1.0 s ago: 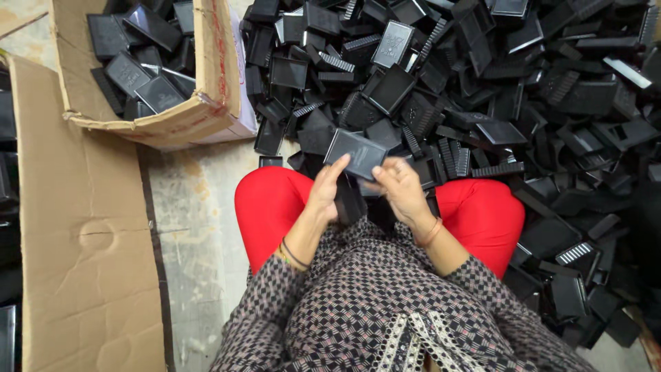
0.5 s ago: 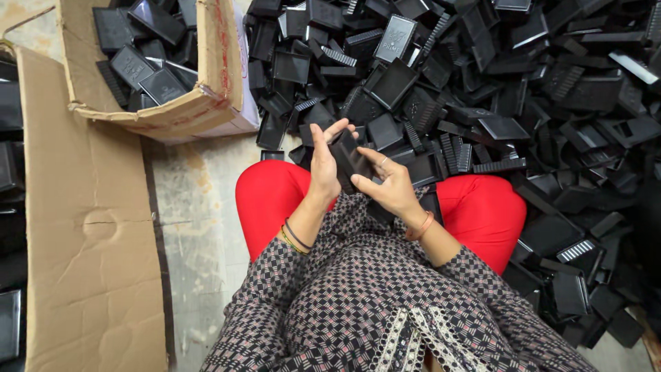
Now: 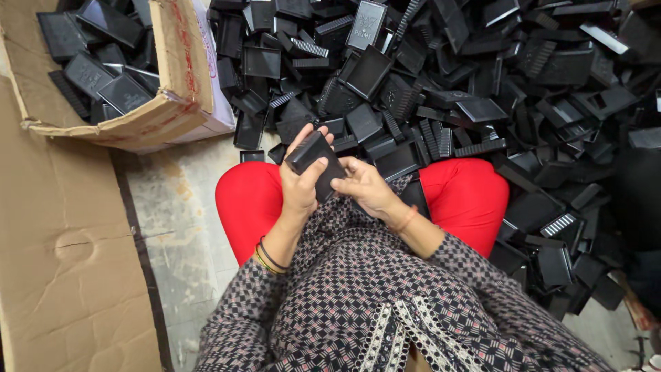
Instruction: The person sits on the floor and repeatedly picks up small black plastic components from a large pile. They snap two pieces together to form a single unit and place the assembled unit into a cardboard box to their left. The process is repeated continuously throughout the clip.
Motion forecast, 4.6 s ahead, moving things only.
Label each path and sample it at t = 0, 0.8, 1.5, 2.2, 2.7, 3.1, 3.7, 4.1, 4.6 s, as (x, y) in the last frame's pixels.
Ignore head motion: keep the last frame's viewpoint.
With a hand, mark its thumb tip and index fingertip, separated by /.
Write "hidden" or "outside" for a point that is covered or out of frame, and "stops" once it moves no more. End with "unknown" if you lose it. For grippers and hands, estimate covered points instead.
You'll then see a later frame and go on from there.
black plastic case lid: (316, 163) (122, 59) (122, 59) (122, 59) (122, 59) (122, 59) hidden hidden hidden
black plastic case tray: (314, 167) (123, 64) (123, 64) (123, 64) (123, 64) (123, 64) hidden hidden hidden
black plastic case tray: hidden (338, 138) (329, 167) (355, 156) (339, 149) (333, 146) hidden hidden hidden
black plastic case lid: hidden hidden hidden (374, 114) (345, 141) (335, 140) hidden hidden hidden
black plastic case tray: hidden hidden hidden hidden hidden hidden hidden (348, 153) (354, 183)
left hand: (323, 160)/(310, 126) (346, 132)/(315, 117) (322, 141)/(323, 137) (360, 116)/(362, 120) (302, 108)/(337, 101) (337, 137)/(328, 95) unknown
right hand: (332, 181)/(327, 163) (353, 149)/(356, 140) (417, 50)/(429, 43) (380, 141)/(414, 100) (345, 162)/(351, 126) (352, 154)/(341, 140) (386, 130)/(398, 130) (380, 154)/(385, 146) (456, 107)/(458, 99)

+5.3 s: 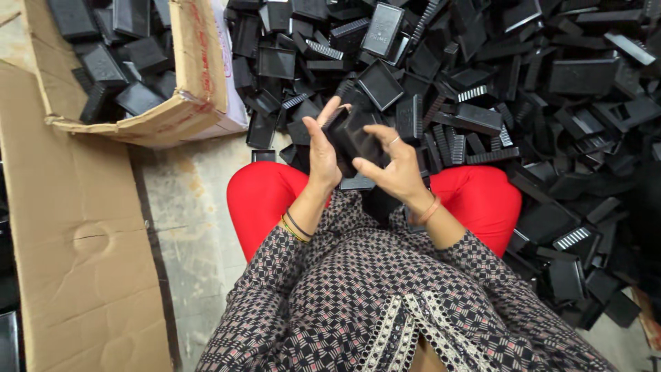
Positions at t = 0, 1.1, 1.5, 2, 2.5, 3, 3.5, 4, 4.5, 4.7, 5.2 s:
black plastic case tray: hidden hidden (340, 164) (334, 187) (375, 154) (359, 149) (346, 159) hidden hidden hidden hidden
black plastic case lid: (582, 76) (582, 76) (582, 76) (578, 76) (405, 116) (372, 144) (358, 154) hidden hidden hidden hidden
black plastic case tray: hidden hidden hidden hidden hidden hidden hidden hidden (361, 147) (337, 160) (342, 187)
left hand: (308, 122)/(338, 101) (211, 25)/outside (330, 132)/(324, 112) (328, 152)/(336, 151) (389, 118)/(392, 120) (323, 108)/(356, 102) (351, 149)/(345, 115) outside (340, 111)/(363, 105) (319, 133)/(337, 123) (338, 163)/(341, 154)
right hand: (357, 162)/(368, 130) (373, 138)/(373, 127) (389, 158)/(389, 149) (527, 88)/(532, 83) (405, 129)/(419, 107) (361, 161)/(371, 132) (360, 166)/(354, 151) (479, 119)/(486, 109) (402, 119)/(400, 122) (446, 76)/(444, 71) (451, 71)/(445, 58)

